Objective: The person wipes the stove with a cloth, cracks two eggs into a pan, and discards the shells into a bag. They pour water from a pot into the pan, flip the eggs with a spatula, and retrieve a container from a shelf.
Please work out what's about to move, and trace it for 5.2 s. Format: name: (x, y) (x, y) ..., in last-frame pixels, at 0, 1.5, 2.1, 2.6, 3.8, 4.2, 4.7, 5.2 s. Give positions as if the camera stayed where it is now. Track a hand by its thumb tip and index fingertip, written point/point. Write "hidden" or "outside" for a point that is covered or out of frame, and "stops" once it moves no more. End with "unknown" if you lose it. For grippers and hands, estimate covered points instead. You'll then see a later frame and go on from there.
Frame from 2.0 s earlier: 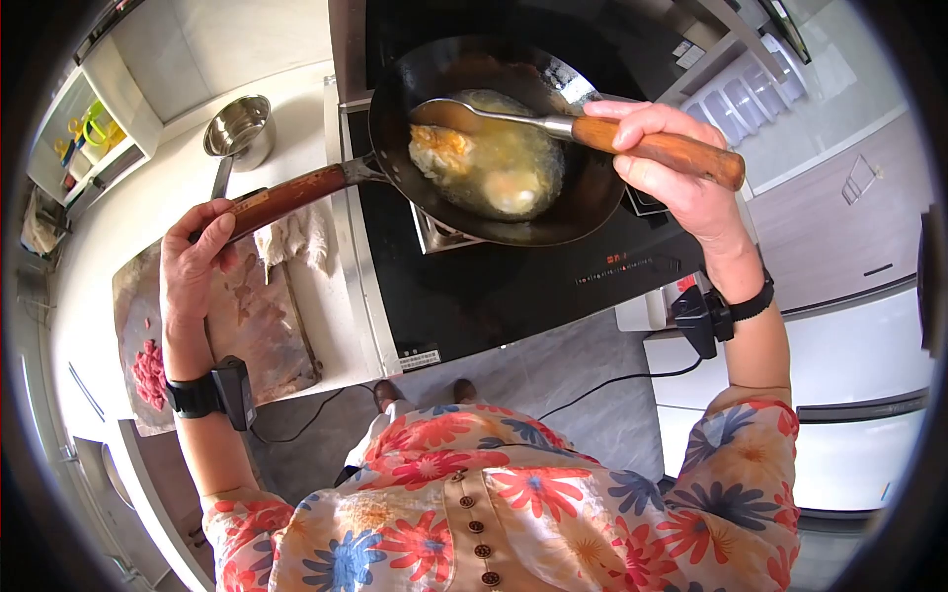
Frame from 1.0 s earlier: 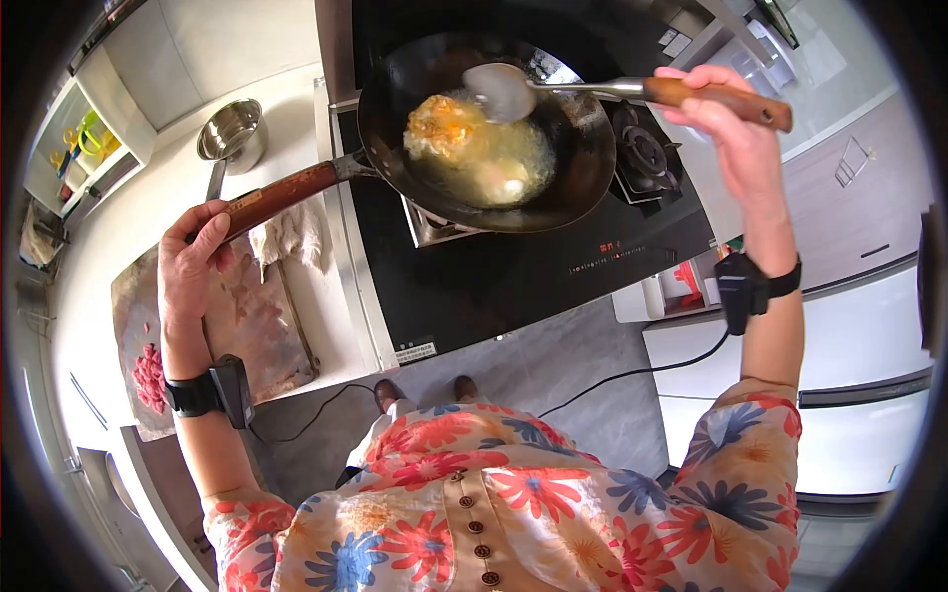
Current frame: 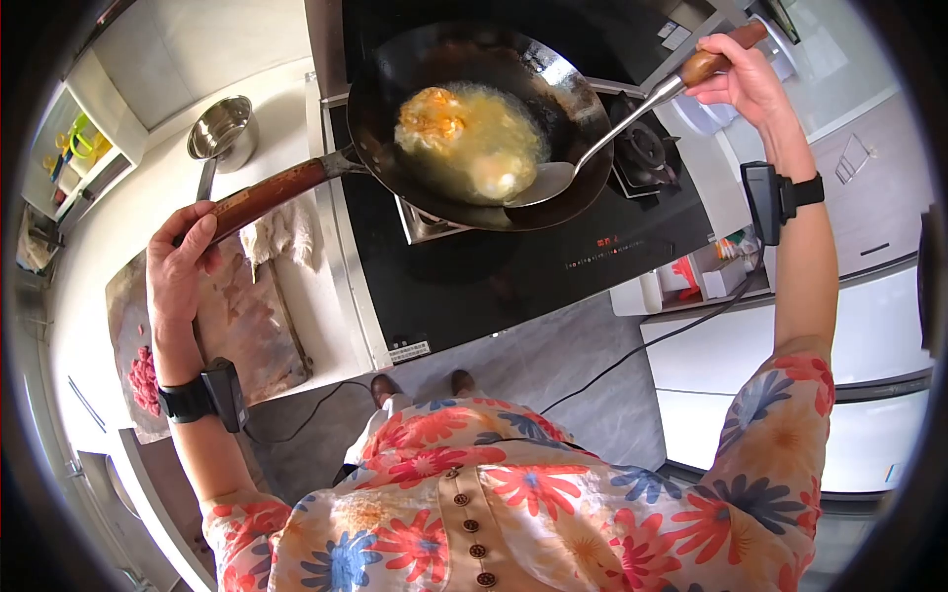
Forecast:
metal spatula with wooden handle: (644, 108) (653, 153) (658, 138) (638, 134) (597, 159) (677, 135) (657, 118) (642, 107)
right hand: (708, 37)/(691, 45) (739, 86)/(727, 96) (735, 64)/(723, 78) (711, 73)/(700, 88) (691, 119)/(675, 132) (759, 76)/(746, 81) (720, 65)/(706, 69) (705, 47)/(695, 55)

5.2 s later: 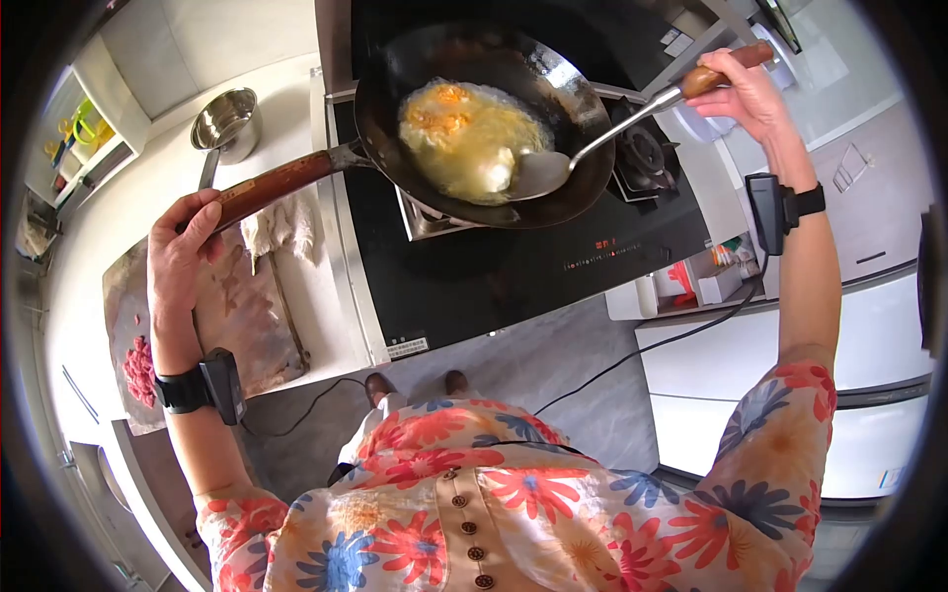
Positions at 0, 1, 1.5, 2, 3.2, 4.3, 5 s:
metal spatula with wooden handle: (644, 111) (628, 181) (648, 162) (672, 145) (614, 151) (638, 123) (623, 128)
left hand: (213, 201)/(218, 193) (214, 209)/(220, 201) (215, 214)/(220, 203) (215, 215)/(220, 203) (215, 214)/(219, 203) (175, 182)/(176, 175) (213, 179)/(218, 182)
right hand: (707, 54)/(697, 61) (697, 176)/(681, 179) (728, 171)/(712, 156) (739, 148)/(729, 133) (703, 166)/(691, 148) (679, 155)/(685, 137) (694, 164)/(698, 151)

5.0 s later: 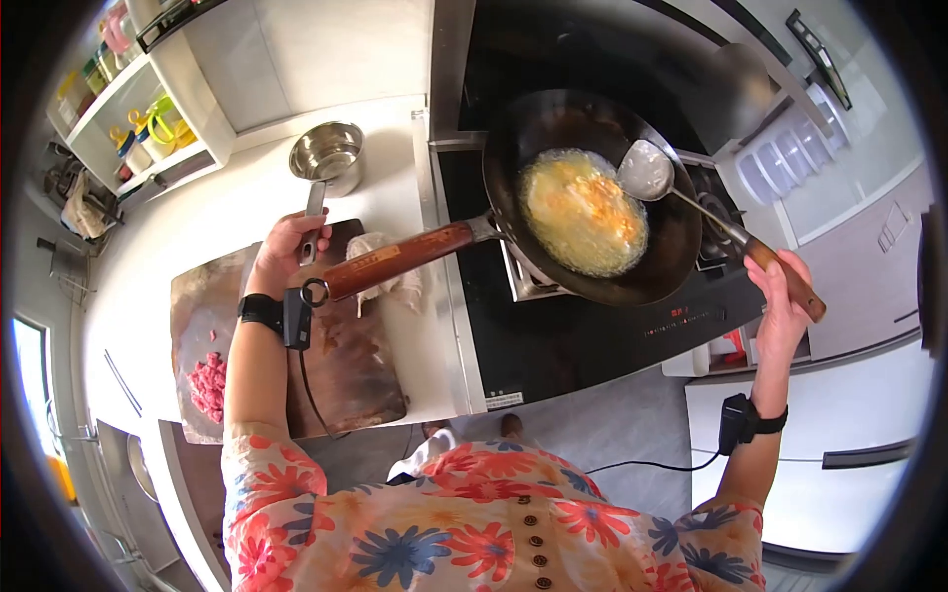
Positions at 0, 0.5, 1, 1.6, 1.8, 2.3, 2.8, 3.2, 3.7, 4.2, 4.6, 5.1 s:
metal spatula with wooden handle: (723, 225) (726, 228) (711, 233) (717, 235) (710, 237) (717, 227) (704, 233) (711, 241) (736, 217) (701, 200) (719, 220) (715, 243)
small steel saucepan: (327, 160) (301, 116) (469, 106) (549, 113) (537, 105) (458, 96) (536, 120) (546, 122) (357, 95) (325, 149) (345, 151) (343, 149)
left hand: (323, 215)/(327, 219) (276, 207)/(284, 190) (423, 220)/(429, 197) (542, 211)/(535, 211) (528, 205)/(519, 209) (426, 181)/(433, 175) (519, 225)/(510, 228) (535, 228)/(526, 225) (286, 190)/(314, 180) (301, 200)/(309, 202) (330, 197)/(330, 205) (298, 200)/(294, 182)
right hand: (775, 263)/(779, 249) (788, 265)/(786, 251) (775, 255)/(766, 240) (774, 252)/(763, 241) (771, 252)/(760, 242) (780, 249)/(769, 238) (773, 253)/(763, 241) (780, 261)/(769, 250) (780, 241)/(778, 227) (737, 232)/(742, 213) (751, 264)/(761, 246) (760, 272)/(764, 258)

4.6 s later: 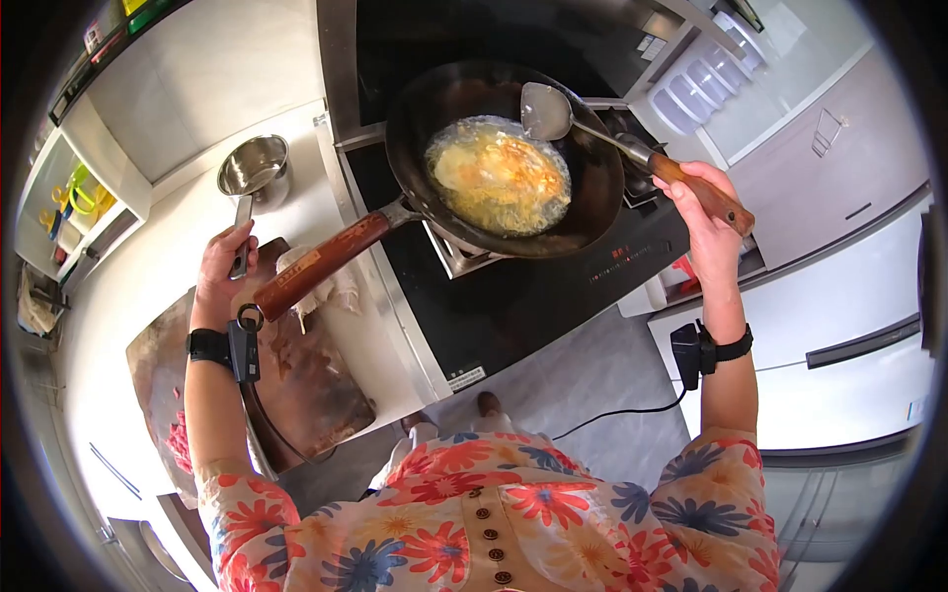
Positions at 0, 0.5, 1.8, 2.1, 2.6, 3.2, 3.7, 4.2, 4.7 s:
metal spatula with wooden handle: (634, 149) (637, 175) (684, 181) (688, 192) (687, 202) (545, 341) (265, 354) (315, 329) (332, 329)
left hand: (248, 222)/(250, 230) (217, 233)/(210, 216) (255, 260)/(263, 220) (263, 240)/(271, 207) (246, 281)/(230, 222) (99, 406)/(89, 385) (81, 309)/(76, 297) (67, 244)/(62, 248) (72, 230)/(65, 227)
right hand: (677, 185)/(684, 166) (688, 192)/(690, 178) (742, 205)/(739, 189) (746, 217)/(742, 200) (756, 244)/(755, 222) (583, 425)/(586, 411) (264, 413)/(244, 396) (294, 398)/(287, 384) (305, 404)/(300, 393)

